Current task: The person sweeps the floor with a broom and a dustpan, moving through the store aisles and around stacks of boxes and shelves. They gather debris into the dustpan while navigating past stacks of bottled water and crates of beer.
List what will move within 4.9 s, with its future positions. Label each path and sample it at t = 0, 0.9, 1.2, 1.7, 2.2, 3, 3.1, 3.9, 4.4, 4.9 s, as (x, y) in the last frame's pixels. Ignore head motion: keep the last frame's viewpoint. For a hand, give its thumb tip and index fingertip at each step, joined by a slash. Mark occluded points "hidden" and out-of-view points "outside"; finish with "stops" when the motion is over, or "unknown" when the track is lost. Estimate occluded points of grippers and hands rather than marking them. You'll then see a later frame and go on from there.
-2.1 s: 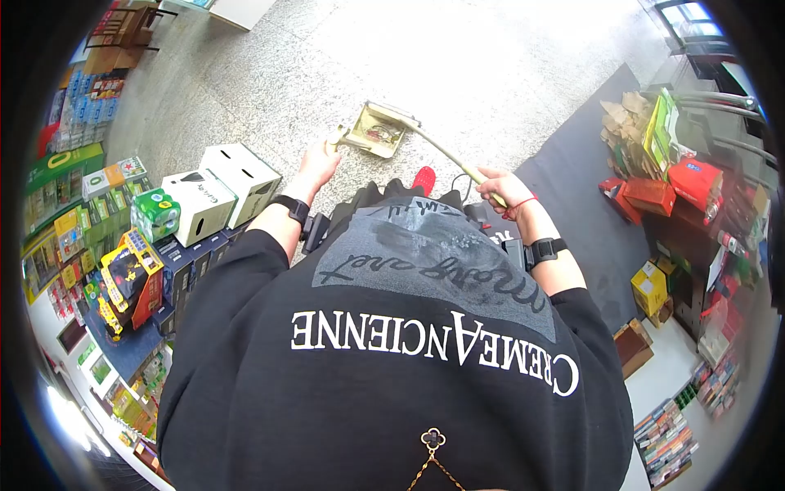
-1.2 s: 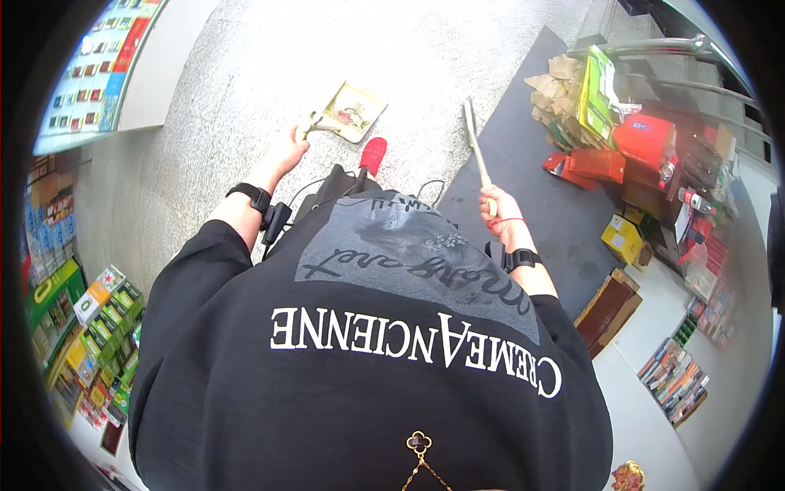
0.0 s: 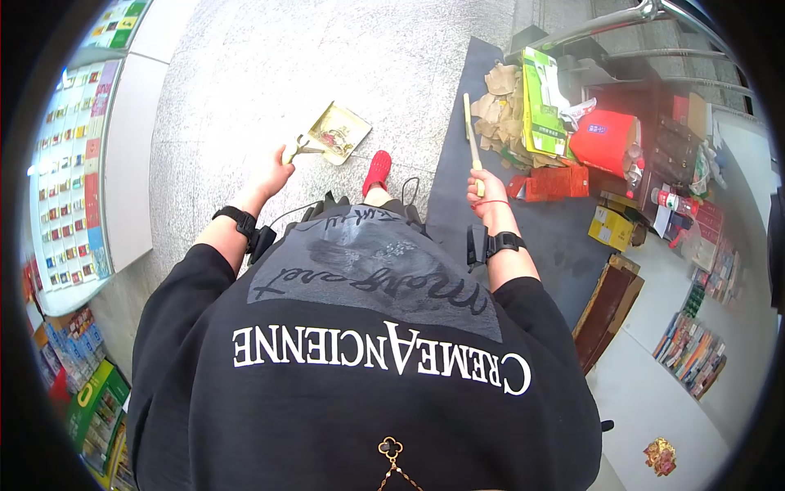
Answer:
pale yellow long-handled dustpan: (337, 133) (398, 36) outside outside outside outside outside outside outside outside
pale yellow broom: (472, 144) (473, 68) (471, 22) outside outside outside outside outside outside outside
left hand: (287, 164)/(284, 146) (364, 42)/(365, 33) outside outside outside outside outside outside outside outside
right hand: (471, 171)/(475, 170) (513, 112)/(506, 110) (479, 48)/(482, 52) outside/(432, 1) outside outside outside outside outside outside

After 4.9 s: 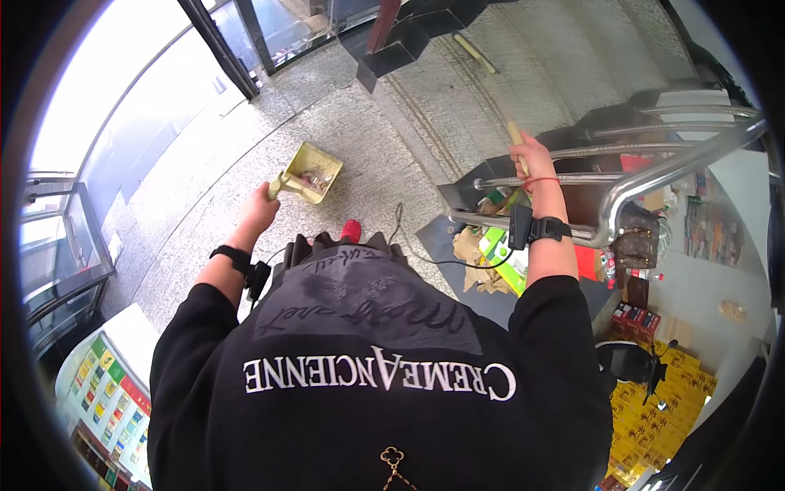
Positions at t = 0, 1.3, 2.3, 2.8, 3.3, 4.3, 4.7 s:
pale yellow long-handled dustpan: (312, 173) (232, 149) (274, 144) (268, 141) (242, 168) (196, 276) (180, 309)
pale yellow broom: (499, 103) (305, 155) (309, 180) (326, 257) (254, 267) (157, 364) (135, 359)
left hand: (275, 200)/(272, 192) (200, 169)/(203, 161) (206, 156)/(207, 149) (207, 130)/(213, 123) (198, 132)/(206, 126) (182, 228)/(190, 226) (170, 270)/(179, 270)
right hand: (512, 150)/(516, 131) (304, 221)/(325, 199) (315, 231)/(324, 214) (294, 298)/(312, 293) (230, 273)/(235, 271) (133, 360)/(141, 360) (129, 358)/(127, 355)

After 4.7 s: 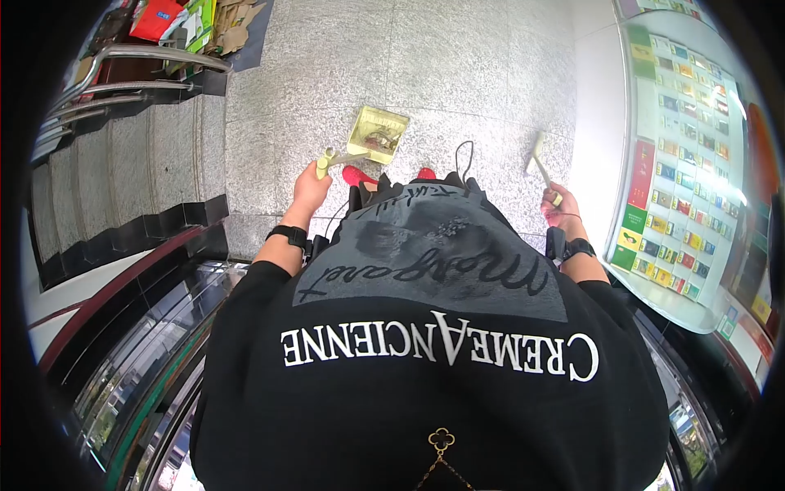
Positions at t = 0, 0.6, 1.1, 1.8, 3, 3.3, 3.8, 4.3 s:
pale yellow long-handled dustpan: (375, 136) (381, 96) (374, 31) outside outside outside outside outside
pale yellow broom: (543, 173) (458, 113) (556, 65) outside outside outside outside outside
left hand: (327, 176)/(322, 168) (355, 123)/(349, 116) (355, 58)/(349, 52) (372, 6)/(366, 5) outside outside outside outside
right hand: (550, 184)/(549, 189) (521, 160)/(511, 146) (573, 84)/(572, 86) outside outside outside outside outside

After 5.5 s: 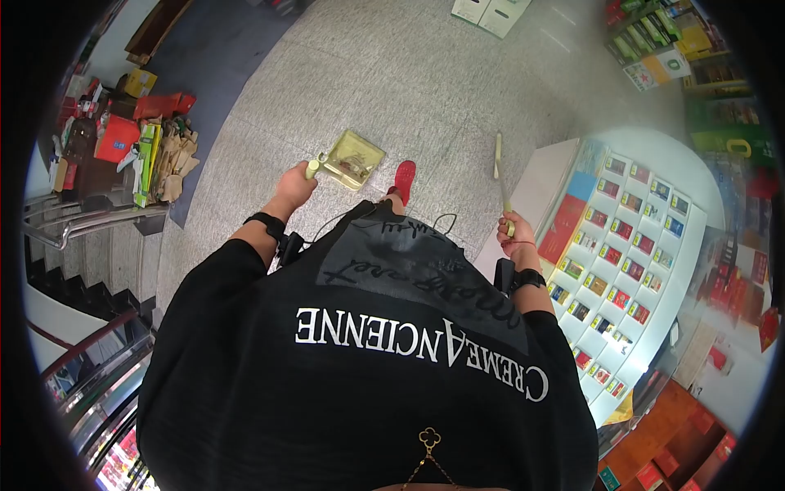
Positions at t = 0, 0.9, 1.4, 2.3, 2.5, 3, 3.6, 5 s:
pale yellow long-handled dustpan: (352, 160) (419, 71) (471, 51) (526, 29) (533, 16) (547, 2) (560, 7) (613, 32)
pale yellow broom: (502, 183) (510, 86) (584, 91) (594, 65) (612, 71) (587, 41) (623, 63) (650, 69)
left hand: (312, 180)/(310, 172) (380, 83)/(377, 78) (433, 58)/(428, 53) (503, 28)/(497, 24) (511, 14)/(506, 12) outside outside (603, 19)/(599, 17)
right hand: (503, 212)/(504, 212) (549, 124)/(541, 123) (584, 107)/(586, 109) (616, 94)/(609, 93) (616, 87)/(615, 89) (602, 60)/(597, 60) (637, 83)/(634, 85) (670, 94)/(663, 94)

